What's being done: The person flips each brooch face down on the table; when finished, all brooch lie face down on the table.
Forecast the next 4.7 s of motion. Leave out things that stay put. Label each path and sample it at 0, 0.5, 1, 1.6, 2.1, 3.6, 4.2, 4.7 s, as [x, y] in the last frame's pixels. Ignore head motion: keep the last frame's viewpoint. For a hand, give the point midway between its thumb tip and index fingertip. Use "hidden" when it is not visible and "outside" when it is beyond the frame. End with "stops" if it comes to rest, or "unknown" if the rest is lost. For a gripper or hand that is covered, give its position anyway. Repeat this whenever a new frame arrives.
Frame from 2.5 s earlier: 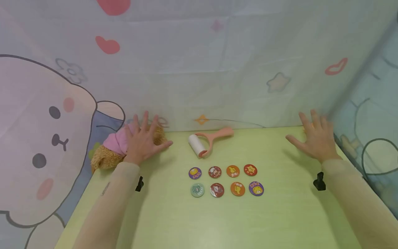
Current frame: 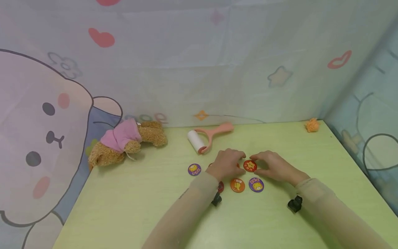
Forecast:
right hand: [247, 163] [247, 163] [246, 162] [248, 163] [248, 162] [251, 156] [252, 154] [251, 157]

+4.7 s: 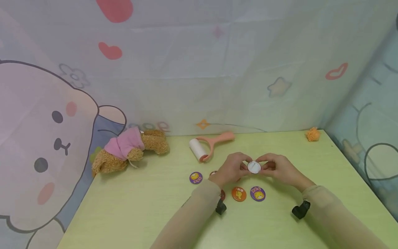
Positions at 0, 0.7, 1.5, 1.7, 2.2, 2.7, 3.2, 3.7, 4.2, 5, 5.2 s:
left hand: [247, 165] [248, 167] [246, 169] [246, 169] [246, 169] [247, 169] [244, 162] [233, 160] [225, 165] [224, 170] [224, 170]
right hand: [252, 165] [252, 166] [250, 169] [250, 170] [250, 170] [250, 171] [249, 170] [249, 171] [246, 169] [235, 171] [235, 172]

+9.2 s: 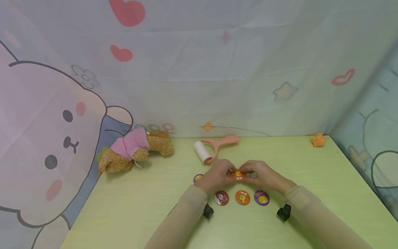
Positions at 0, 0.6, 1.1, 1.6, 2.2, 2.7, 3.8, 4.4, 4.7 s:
left hand: [233, 173] [230, 173] [232, 172] [232, 168] [233, 164] [233, 166] [234, 168] stops
right hand: [236, 173] [236, 173] [238, 172] [238, 169] [238, 166] [238, 164] [237, 169] stops

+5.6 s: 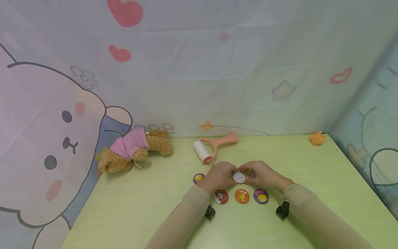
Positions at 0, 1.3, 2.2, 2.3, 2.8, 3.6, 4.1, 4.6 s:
left hand: [233, 176] [232, 171] [220, 169] [218, 169] [213, 174] stops
right hand: [237, 173] [238, 173] [225, 172] [224, 171] [220, 174] [219, 175] stops

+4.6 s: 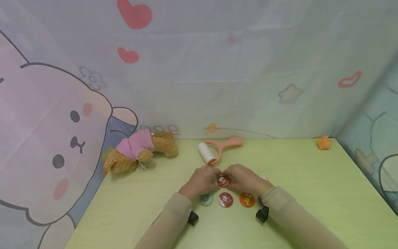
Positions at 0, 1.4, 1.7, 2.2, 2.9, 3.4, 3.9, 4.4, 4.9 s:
dark red brooch with white figure: [224, 181] [224, 179] [223, 178] [223, 177] [223, 177] [223, 175] [223, 174] stops
left hand: [219, 178] [219, 174] [219, 175] [219, 178] [218, 174] [217, 172] [217, 169] stops
right hand: [222, 178] [221, 174] [221, 174] [221, 176] [222, 174] [223, 172] [222, 170] [222, 168] [222, 166]

